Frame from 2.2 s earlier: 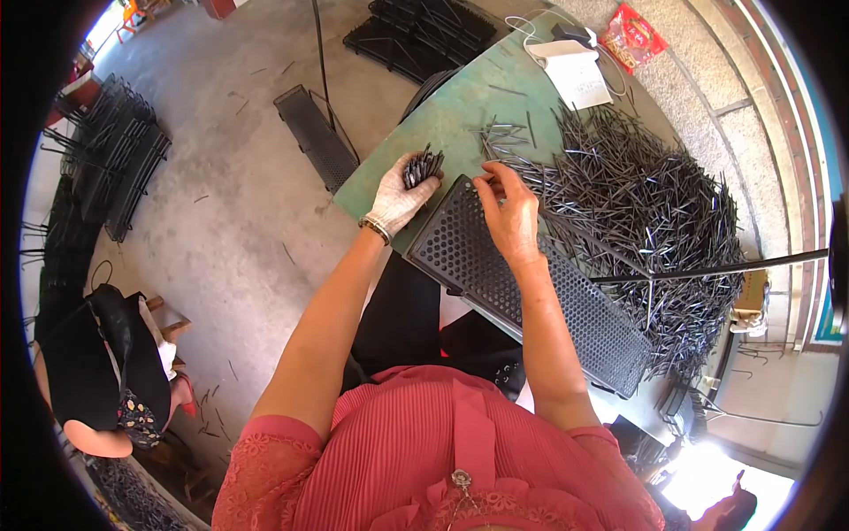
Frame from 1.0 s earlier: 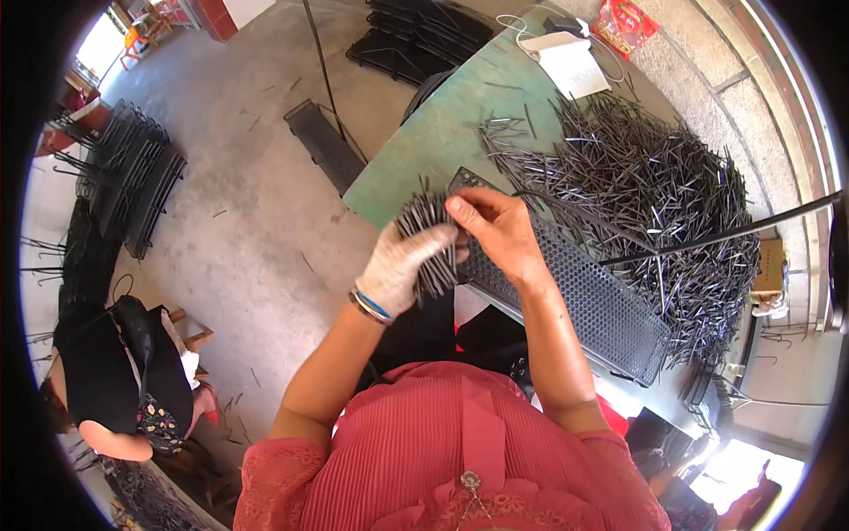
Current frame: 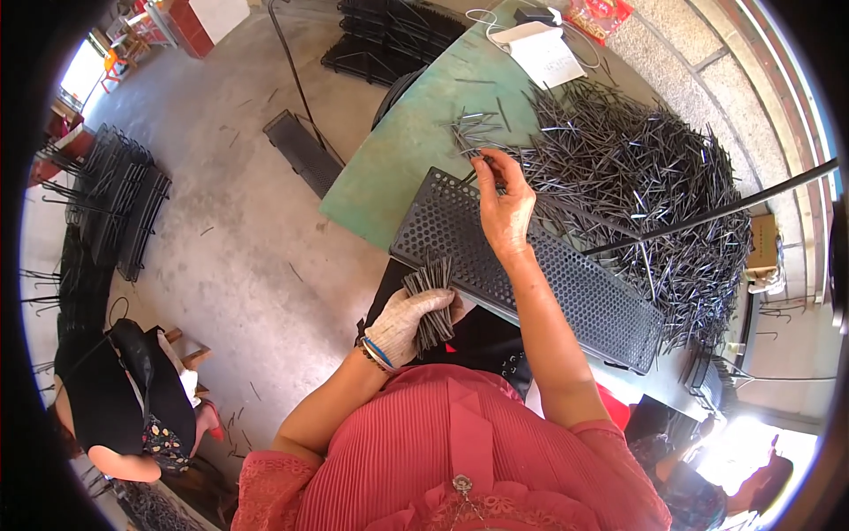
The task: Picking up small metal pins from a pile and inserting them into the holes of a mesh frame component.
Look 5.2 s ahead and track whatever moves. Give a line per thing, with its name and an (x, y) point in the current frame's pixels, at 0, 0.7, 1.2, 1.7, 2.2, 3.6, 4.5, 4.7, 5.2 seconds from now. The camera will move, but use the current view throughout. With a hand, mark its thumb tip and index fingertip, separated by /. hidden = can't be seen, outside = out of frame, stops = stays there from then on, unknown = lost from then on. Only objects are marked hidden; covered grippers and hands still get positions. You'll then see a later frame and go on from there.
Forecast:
thin dark metal pin: hidden hidden hidden (460, 256) (479, 189) hidden hidden hidden hidden
left hand: (446, 296)/(454, 293) (453, 304)/(453, 299) (447, 298)/(453, 292) (448, 285)/(451, 273) (440, 298)/(445, 299) (454, 303)/(460, 295) (449, 305)/(454, 300) (444, 305)/(449, 303) (443, 311)/(445, 304)
right hand: (477, 165)/(484, 154) (459, 178)/(458, 163) (470, 179)/(473, 166) (477, 224)/(470, 214) (491, 181)/(493, 166) (482, 218)/(483, 206) (481, 219)/(485, 208) (472, 202)/(478, 196) (475, 201)/(481, 201)

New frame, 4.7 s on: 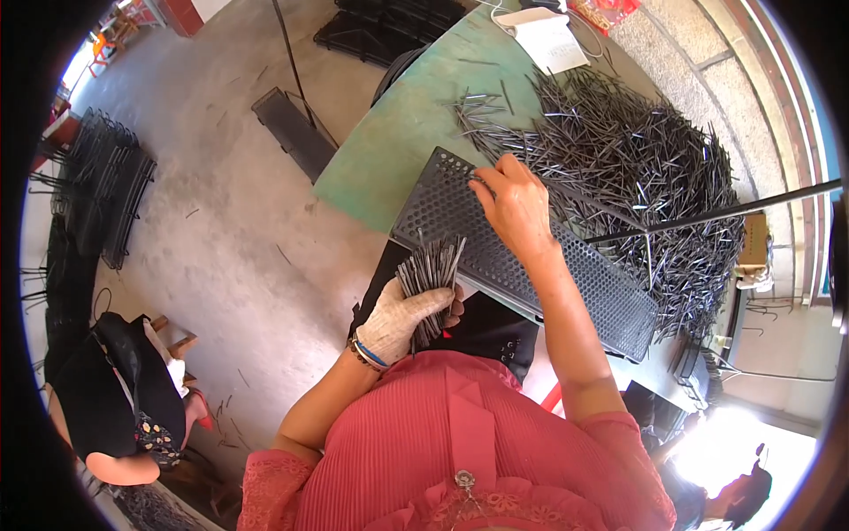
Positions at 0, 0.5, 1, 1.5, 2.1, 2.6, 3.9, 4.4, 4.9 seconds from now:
bundle of dark metal pins: (430, 288) (428, 289) (428, 288) (432, 285) (441, 280) (436, 291) (449, 284) (452, 299) (457, 298)
thin dark metal pin: hidden hidden hidden hidden (513, 193) (495, 178) hidden hidden hidden
thin dark metal pin: hidden hidden hidden hidden hidden hidden (480, 266) (515, 192) (513, 187)
left hand: (450, 293)/(454, 289) (450, 298)/(450, 290) (446, 296)/(452, 288) (449, 291)/(454, 285) (460, 279)/(463, 271) (452, 289)/(459, 293) (467, 281)/(473, 274) (471, 298)/(475, 296) (476, 298)/(479, 301)
right hand: (479, 185)/(485, 179) (480, 184)/(486, 185) (494, 172)/(493, 168) (487, 183)/(487, 170) (519, 187)/(521, 179) (503, 177)/(512, 165) (486, 246)/(479, 249) (532, 183)/(540, 174) (522, 180)/(531, 169)

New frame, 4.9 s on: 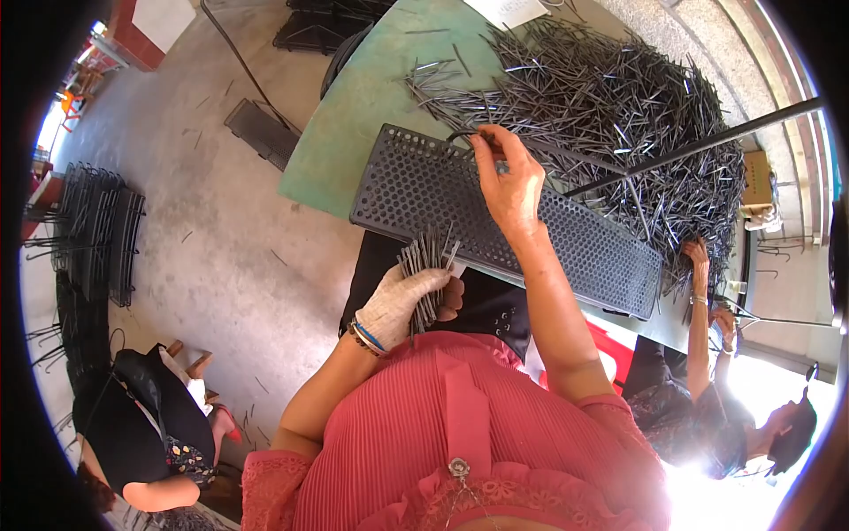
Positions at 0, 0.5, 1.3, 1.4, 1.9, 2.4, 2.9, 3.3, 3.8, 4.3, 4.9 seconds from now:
bundle of dark metal pins: (427, 276) (428, 280) (433, 271) (435, 270) (439, 273) (439, 272) (442, 274) (448, 265) (448, 274) stops
thin dark metal pin: hidden hidden (458, 244) (462, 243) (491, 158) (483, 159) hidden hidden hidden hidden hidden
thin dark metal pin: hidden hidden hidden hidden hidden hidden hidden (477, 239) (506, 165) (500, 164) (490, 161)
left hand: (445, 273)/(452, 275) (444, 277)/(451, 282) (451, 265)/(458, 260) (454, 267)/(461, 261) (460, 272)/(466, 276) (461, 271)/(464, 274) (461, 275)/(464, 281) (470, 270)/(476, 267) (465, 276)/(471, 278) (466, 276)/(472, 277) (467, 283)/(472, 280)
right hand: (476, 141)/(484, 128) (467, 152)/(470, 140) (462, 213)/(457, 213) (474, 205)/(466, 206) (503, 149)/(505, 137) (492, 155)/(496, 142) (484, 162)/(484, 149) (475, 231)/(474, 235) (516, 155)/(523, 141) (512, 157)/(518, 145) (501, 165)/(506, 153)

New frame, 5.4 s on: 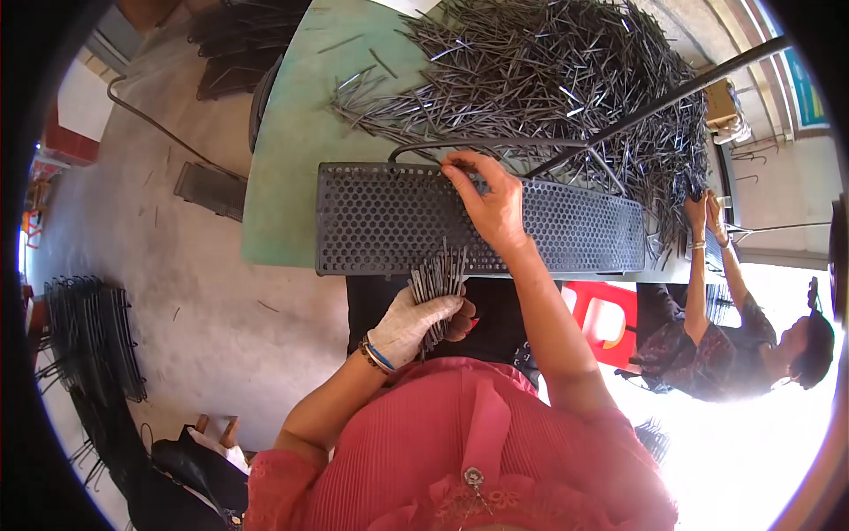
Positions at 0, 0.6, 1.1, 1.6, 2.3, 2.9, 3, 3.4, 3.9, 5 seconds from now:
bundle of dark metal pins: (438, 295) (437, 296) (415, 291) (422, 298) (430, 297) (430, 298) (429, 297) (435, 294) (448, 288) (441, 301)
thin dark metal pin: hidden hidden hidden hidden hidden hidden hidden hidden (459, 253) (464, 172)
left hand: (457, 297)/(463, 294) (454, 298)/(462, 295) (433, 289)/(441, 283) (443, 298)/(448, 287) (449, 298)/(453, 287) (450, 299)/(454, 291) (450, 299)/(454, 291) (455, 298)/(458, 286) (468, 290)/(474, 277) (465, 301)/(467, 291)
right hand: (451, 171)/(455, 158) (461, 166)/(465, 149) (451, 209)/(450, 192) (445, 176)/(449, 171) (474, 156)/(479, 149) (460, 163)/(466, 162) (455, 166)/(460, 163) (467, 167)/(468, 154) (462, 248)/(459, 244) (471, 167)/(467, 154)

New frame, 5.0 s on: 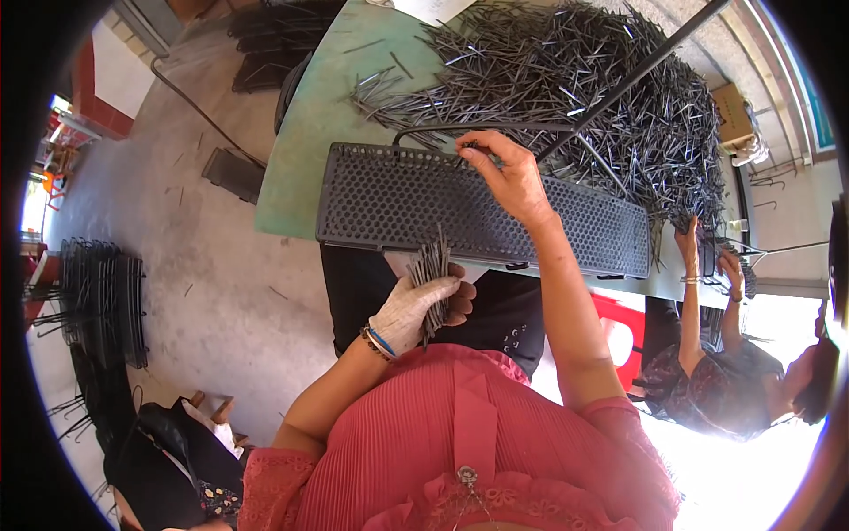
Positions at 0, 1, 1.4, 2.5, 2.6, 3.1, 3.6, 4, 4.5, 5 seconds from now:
bundle of dark metal pins: (431, 280) (430, 280) (432, 281) (446, 269) (446, 270) (436, 263) (440, 270) (438, 270) (435, 266) (443, 267)
thin dark metal pin: hidden hidden hidden (466, 156) (467, 157) (479, 142) (471, 151) hidden hidden hidden
left hand: (453, 280)/(459, 274) (453, 279)/(459, 274) (454, 280)/(461, 275) (465, 267)/(472, 270) (468, 267)/(475, 271) (454, 266)/(466, 265) (457, 269)/(466, 272) (455, 271)/(464, 268) (450, 266)/(459, 267) (462, 268)/(471, 261)
right hand: (467, 153)/(464, 141) (459, 154)/(458, 139) (460, 156)/(464, 142) (479, 154)/(488, 122) (477, 153)/(490, 119) (475, 137)/(490, 109) (470, 150)/(479, 130) (462, 159)/(469, 142) (470, 172)/(476, 161) (470, 210)/(465, 203)

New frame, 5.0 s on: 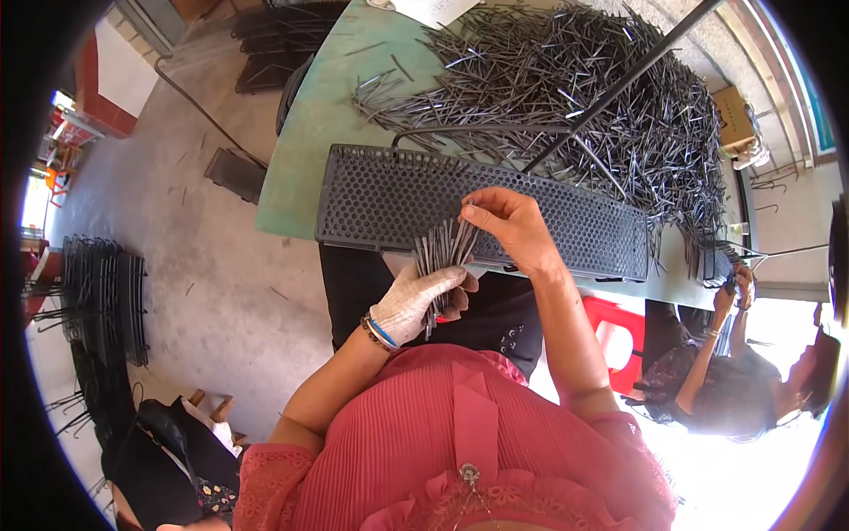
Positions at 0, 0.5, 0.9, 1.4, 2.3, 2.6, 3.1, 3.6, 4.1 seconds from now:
thin dark metal pin: (463, 232) (495, 160) (483, 156) (474, 164) hidden hidden hidden hidden hidden
thin dark metal pin: hidden hidden hidden hidden (489, 194) (485, 165) (478, 160) (480, 161) hidden
right hand: (467, 211)/(463, 204) (510, 147)/(516, 140) (502, 144)/(510, 137) (489, 154)/(500, 139) (510, 166)/(514, 156) (500, 158)/(505, 147) (495, 151)/(498, 141) (497, 151)/(502, 141) (481, 167)/(486, 158)

